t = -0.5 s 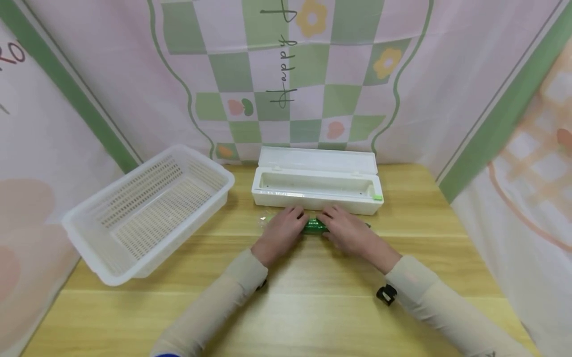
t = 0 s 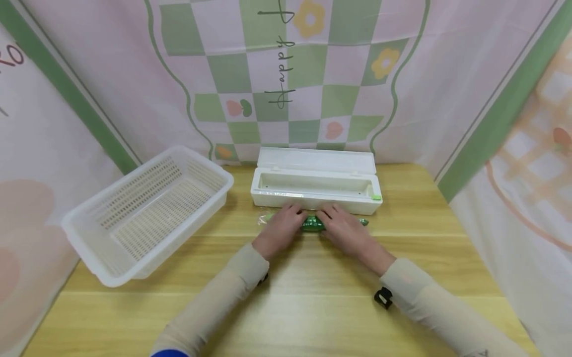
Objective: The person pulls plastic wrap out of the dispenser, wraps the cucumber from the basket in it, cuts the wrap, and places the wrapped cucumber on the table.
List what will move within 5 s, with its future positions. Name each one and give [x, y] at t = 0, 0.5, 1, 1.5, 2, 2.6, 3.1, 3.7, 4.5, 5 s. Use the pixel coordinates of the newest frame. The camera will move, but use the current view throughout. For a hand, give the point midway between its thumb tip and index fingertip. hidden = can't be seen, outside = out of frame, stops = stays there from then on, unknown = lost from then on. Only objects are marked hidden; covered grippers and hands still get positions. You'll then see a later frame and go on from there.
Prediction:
green cucumber: [313, 223] [313, 223] [313, 220] [314, 218] [314, 213] [315, 209] [315, 205] [316, 188] [319, 186] [316, 221]
clear plastic wrap: [314, 210] [313, 210] [313, 208] [314, 207] [314, 204] [315, 202] [315, 199] [316, 187] [318, 186] [316, 209]
left hand: [314, 219] [315, 220] [310, 216] [314, 217] [311, 208] [312, 207] [306, 199] [310, 185] [309, 185] [306, 221]
right hand: [330, 223] [332, 222] [332, 221] [334, 218] [334, 213] [337, 210] [338, 207] [344, 192] [349, 192] [344, 225]

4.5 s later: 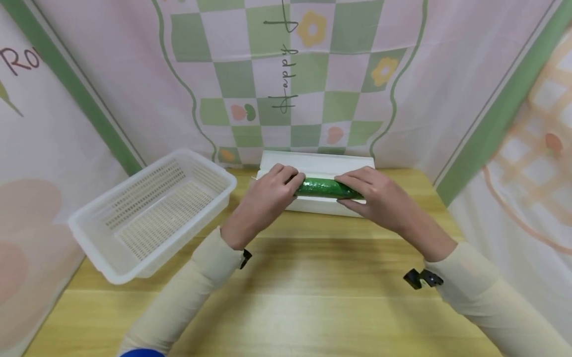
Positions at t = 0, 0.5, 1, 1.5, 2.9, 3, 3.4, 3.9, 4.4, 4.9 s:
green cucumber: [320, 187] [325, 219] [319, 234] [314, 234] [316, 230] [315, 230] [315, 226] [313, 223] [316, 223] [326, 222]
clear plastic wrap: [319, 187] [323, 208] [318, 214] [315, 215] [317, 215] [316, 215] [315, 213] [314, 211] [316, 212] [341, 216]
left hand: [311, 186] [308, 222] [307, 238] [306, 237] [308, 229] [308, 228] [307, 224] [305, 223] [306, 223] [322, 213]
right hand: [349, 194] [345, 226] [338, 241] [335, 239] [337, 232] [336, 231] [337, 228] [339, 223] [373, 199] [384, 194]

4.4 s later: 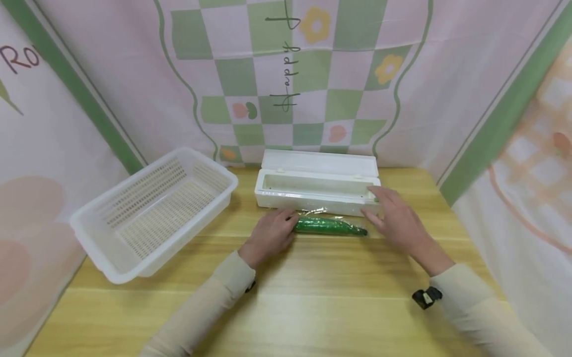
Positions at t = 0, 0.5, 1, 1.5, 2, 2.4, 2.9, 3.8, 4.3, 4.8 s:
green cucumber: [316, 225] [333, 227] stops
clear plastic wrap: [316, 213] [343, 216] stops
small green slide cutter: [379, 200] [379, 200] [379, 200] [379, 200] [380, 199] [377, 199] [376, 199] [369, 199] [352, 197] [332, 195]
left hand: [308, 223] [324, 213] [365, 200] [387, 199] [394, 200] [390, 202] [388, 202] [379, 202] [364, 199] [345, 196]
right hand: [376, 199] [387, 194] stops

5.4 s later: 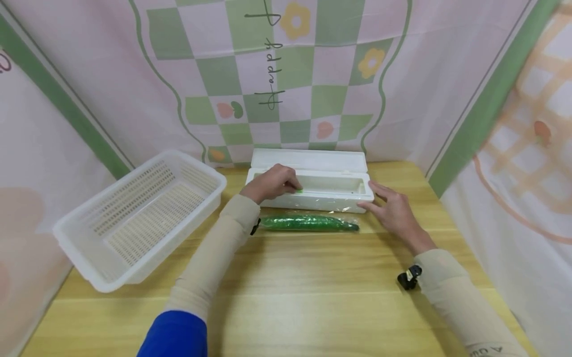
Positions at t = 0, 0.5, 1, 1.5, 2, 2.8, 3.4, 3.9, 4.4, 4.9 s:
green cucumber: [308, 223] [308, 223] [308, 223] [308, 223] [294, 213] [296, 216] [286, 212] [284, 215] [290, 243] [292, 243]
clear plastic wrap: [308, 213] [308, 213] [308, 213] [308, 213] [307, 213] [309, 215] [310, 218] [309, 219] [304, 237] [304, 239]
small green slide cutter: [299, 190] [265, 189] [250, 187] stops
left hand: [311, 191] [277, 190] [262, 188] [264, 186] [296, 219] [300, 226] [299, 222] [298, 226] [296, 251] [294, 251]
right hand: [376, 193] [375, 193] [375, 193] [377, 192] [340, 220] [336, 227] [342, 228] [343, 233] [335, 251] [330, 250]

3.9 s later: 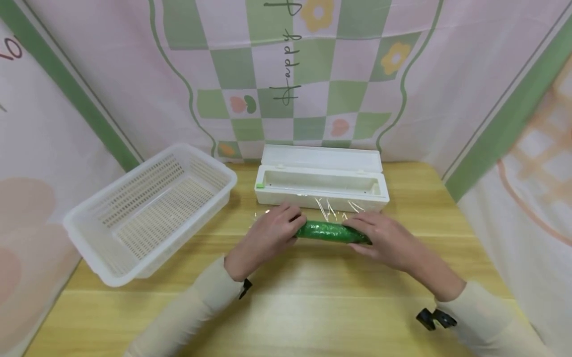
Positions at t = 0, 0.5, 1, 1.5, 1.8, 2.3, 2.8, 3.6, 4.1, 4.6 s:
green cucumber: [324, 231] [318, 252] [317, 252] [315, 249] [315, 251] [315, 251] [315, 247] [317, 243] stops
clear plastic wrap: [323, 220] [316, 238] stops
left hand: [312, 227] [308, 252] [307, 253] [311, 248] [313, 252] [313, 251] [314, 243] [317, 243] [319, 239] [322, 242]
right hand: [359, 236] [348, 254] [344, 252] [339, 252] [338, 252] [337, 251] [336, 249] [337, 243] stops

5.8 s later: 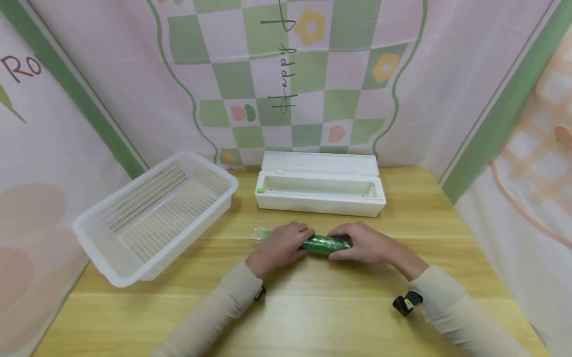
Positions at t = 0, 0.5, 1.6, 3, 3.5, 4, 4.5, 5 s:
green cucumber: [315, 243] [306, 241] [299, 237] stops
clear plastic wrap: [315, 243] [306, 241] [299, 237] stops
left hand: [322, 244] [310, 243] [303, 243] [308, 236] [308, 241] [306, 243] [311, 243] [304, 237]
right hand: [339, 249] [348, 251] [349, 236] [348, 244] [347, 250] [346, 246] [337, 241] [345, 236]

